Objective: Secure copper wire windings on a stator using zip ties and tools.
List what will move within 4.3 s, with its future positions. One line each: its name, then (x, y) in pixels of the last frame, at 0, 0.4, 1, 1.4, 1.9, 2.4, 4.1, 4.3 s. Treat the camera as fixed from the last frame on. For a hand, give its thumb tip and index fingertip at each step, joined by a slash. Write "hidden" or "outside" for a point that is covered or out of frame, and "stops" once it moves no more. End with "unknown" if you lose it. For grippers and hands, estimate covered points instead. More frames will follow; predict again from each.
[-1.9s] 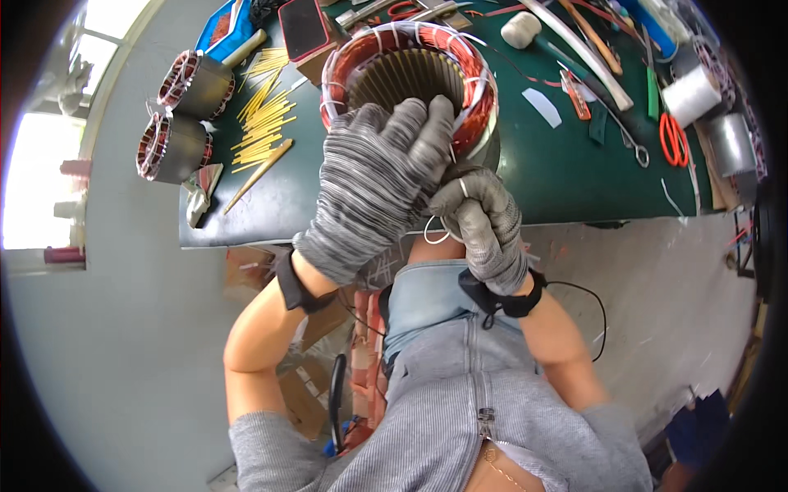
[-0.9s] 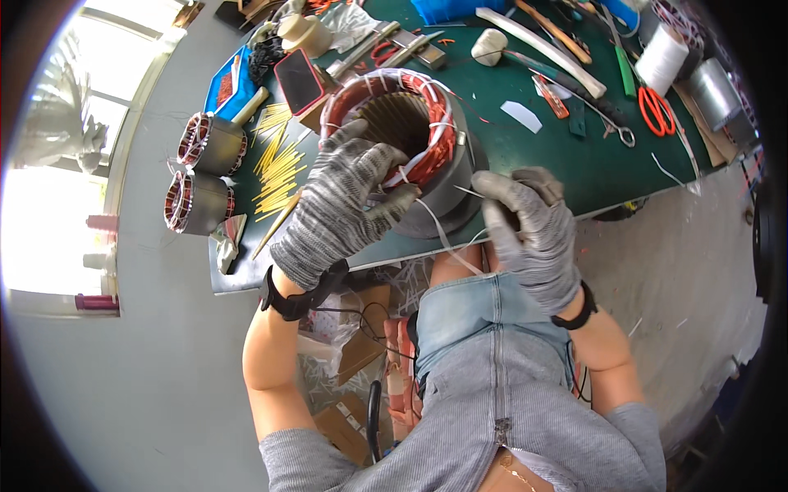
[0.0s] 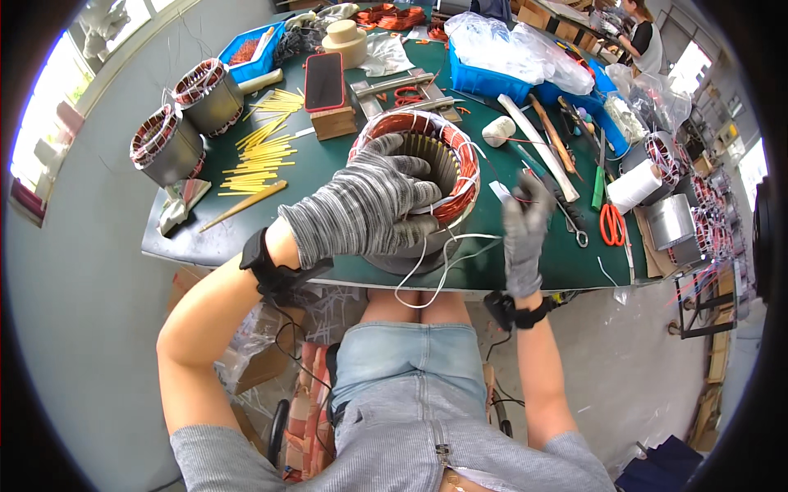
white lacing cord: (431, 268) (435, 267) (445, 261) (443, 253) (520, 265) (463, 232) (454, 258) (433, 238)
left hand: (426, 226)/(432, 198) (427, 222)/(440, 193) (426, 215)/(421, 103) (429, 223)/(438, 182) (425, 226)/(443, 193) (428, 228)/(435, 196) (406, 217)/(412, 196) (414, 227)/(430, 184)
right hand: (511, 204)/(521, 183) (469, 198)/(453, 175) (502, 165)/(500, 132) (490, 237)/(479, 222) (594, 330)/(588, 322) (495, 217)/(492, 219) (493, 272)/(498, 245) (455, 230)/(460, 195)

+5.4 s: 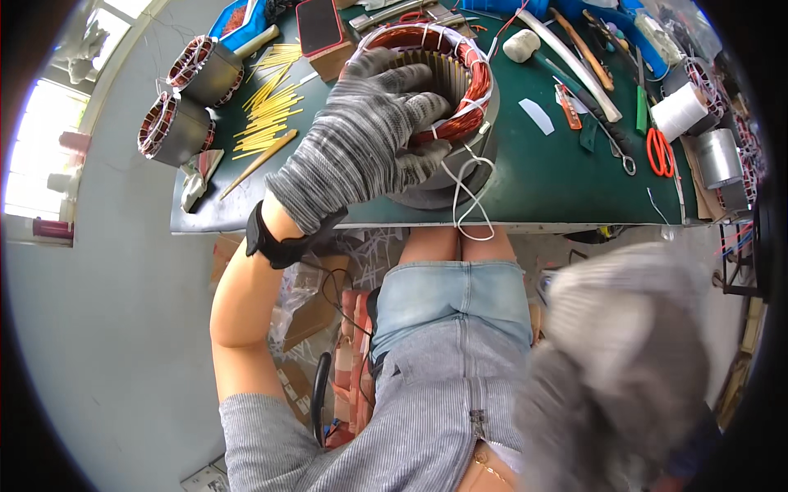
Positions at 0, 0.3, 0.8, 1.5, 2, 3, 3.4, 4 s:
stator with copper windings: (425, 105) (431, 100) (428, 97) (427, 92) (416, 94) (431, 93) stops
white lacing cord: (472, 194) (470, 185) (491, 161) (492, 157) (444, 236) (451, 172) (466, 168) (491, 162)
left hand: (429, 140)/(437, 92) (460, 145)/(415, 27) (437, 149)/(448, 116) (444, 153)/(447, 119) (441, 160)/(439, 118) (439, 144)/(441, 102) (445, 125)/(424, 27) (441, 143)/(444, 114)
right hand: (508, 280)/(507, 238) (464, 83)/(443, 59) (525, 165)/(522, 143) (472, 150)/(489, 132) (535, 119)/(502, 149) (489, 164)/(492, 118) (466, 80)/(453, 28) (556, 163)/(517, 127)

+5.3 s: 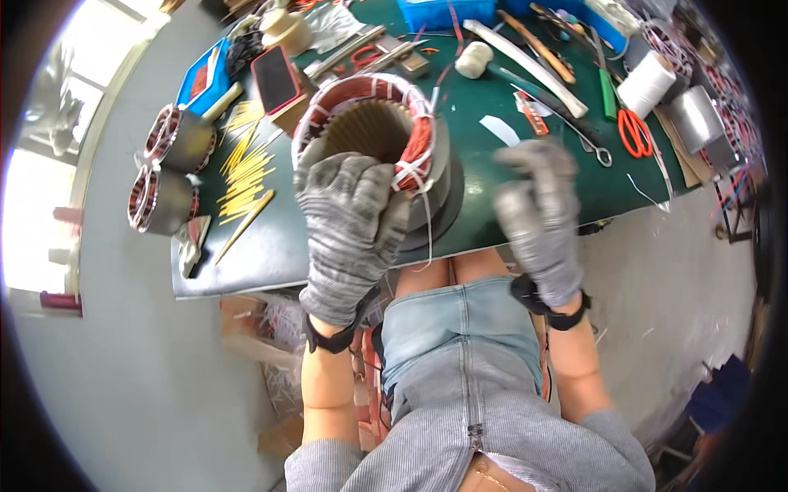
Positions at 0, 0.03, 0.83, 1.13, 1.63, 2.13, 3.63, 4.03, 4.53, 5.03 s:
white lacing cord: (428, 228) (428, 228) (414, 267) (444, 218) (460, 183) (496, 229) (439, 234) (441, 235) (439, 234) (437, 230)
orange lighter: (531, 113) (531, 113) hidden hidden hidden hidden (498, 173) (449, 190) stops
left hand: (392, 195)/(389, 171) (393, 196)/(390, 171) (415, 196)/(399, 166) (410, 205)/(393, 165) (416, 185)/(397, 165) (419, 188)/(393, 170) (463, 302)/(468, 276) (483, 326)/(491, 289) (484, 320)/(490, 282) (487, 314)/(492, 281)
right hand: (533, 179)/(542, 156) (497, 184)/(504, 160) (399, 158)/(386, 121) (440, 237)/(430, 248) (486, 179)/(485, 174) (553, 253)/(539, 260) (487, 190)/(488, 165) (433, 208)/(440, 165) (433, 210)/(439, 157) (436, 211)/(438, 154)

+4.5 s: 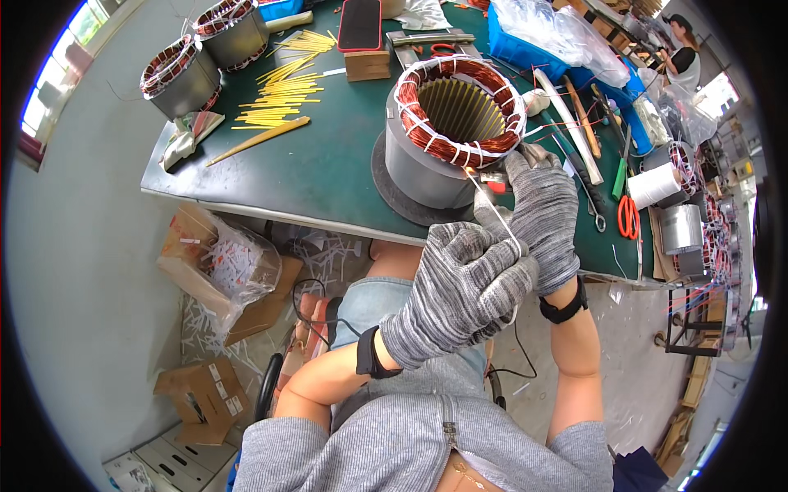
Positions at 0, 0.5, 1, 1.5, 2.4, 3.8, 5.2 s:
orange lighter: (495, 183) (492, 182) (491, 184) (495, 182) (545, 192) (545, 141) (545, 141)
grey knit work glove: hidden hidden hidden hidden hidden (574, 284) (528, 270)
left hand: (506, 303)/(534, 265) (510, 298)/(536, 264) (511, 298)/(537, 264) (504, 305)/(528, 281) (461, 173)/(448, 131) (481, 342)/(524, 326) (265, 156)/(171, 115)
right hand: (481, 196)/(507, 155) (482, 198)/(506, 153) (476, 202)/(507, 157) (483, 191)/(508, 160) (542, 195)/(550, 200) (634, 255)/(622, 254) (556, 248)/(580, 227)

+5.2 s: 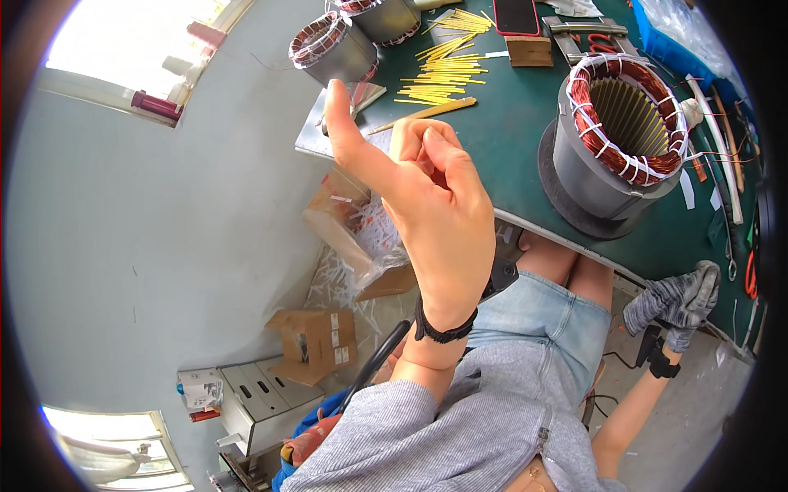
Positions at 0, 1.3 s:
left hand: (438, 141)/(337, 93) (484, 208)/(488, 172)

